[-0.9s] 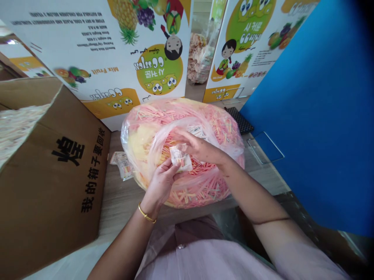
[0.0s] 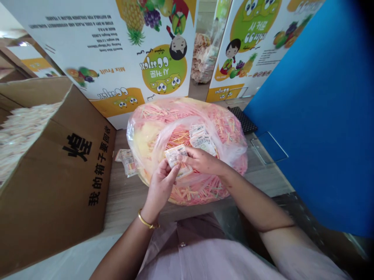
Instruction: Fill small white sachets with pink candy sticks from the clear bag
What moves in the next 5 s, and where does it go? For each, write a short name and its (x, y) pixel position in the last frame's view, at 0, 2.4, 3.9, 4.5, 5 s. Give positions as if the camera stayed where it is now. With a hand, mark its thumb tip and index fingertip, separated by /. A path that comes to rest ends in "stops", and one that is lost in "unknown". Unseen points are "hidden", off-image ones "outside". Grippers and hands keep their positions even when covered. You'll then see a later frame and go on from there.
small white sachet: (176, 155) (125, 162) stops
small white sachet: hidden (166, 162) (180, 154) (179, 153) (182, 155)
bunch of pink candy sticks: hidden hidden hidden (195, 143) (188, 151)
left hand: (184, 164)/(182, 158) (165, 160)/(172, 158) (177, 155)/(179, 155) (178, 157)/(180, 157) (180, 158)/(185, 157)
right hand: (178, 156)/(176, 158) (171, 145)/(169, 146) (203, 148)/(197, 139) (188, 146)/(189, 145) (183, 151)/(188, 155)

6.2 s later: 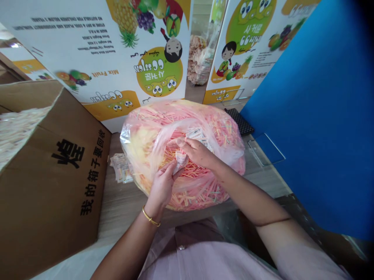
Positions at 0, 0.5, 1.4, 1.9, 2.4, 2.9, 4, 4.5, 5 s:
small white sachet: (181, 159) (180, 160) (119, 177) (119, 165) (121, 168) stops
small white sachet: hidden hidden hidden hidden hidden (189, 169) (174, 172) (173, 166) (155, 157)
bunch of pink candy sticks: (181, 153) (180, 162) (121, 178) hidden hidden hidden hidden hidden hidden
left hand: (179, 161)/(182, 160) (176, 159)/(179, 158) (123, 177)/(124, 175) (126, 173)/(116, 172) (166, 185)/(169, 178) (185, 176)/(181, 160) (172, 168)/(172, 165) (171, 166)/(172, 162) (156, 159)/(157, 158)
right hand: (177, 138)/(169, 148) (183, 130)/(180, 122) (205, 145)/(205, 145) (202, 150)/(208, 148) (203, 148)/(208, 142) (192, 166)/(195, 168) unknown

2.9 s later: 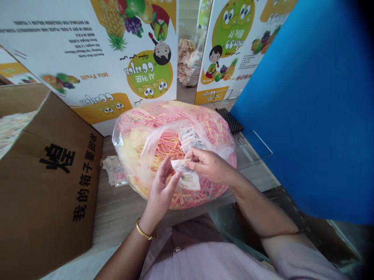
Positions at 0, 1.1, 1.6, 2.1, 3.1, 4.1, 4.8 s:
small white sachet: (182, 166) (168, 170) (167, 164) (149, 157) (172, 159) (176, 159) (177, 159)
bunch of pink candy sticks: hidden hidden hidden hidden (185, 148) (193, 145) (181, 148)
left hand: (179, 173)/(174, 158) (166, 166)/(166, 164) (164, 164)/(166, 161) (150, 159)/(151, 158) (172, 162)/(175, 161) (174, 162)/(178, 161) (174, 160)/(179, 158)

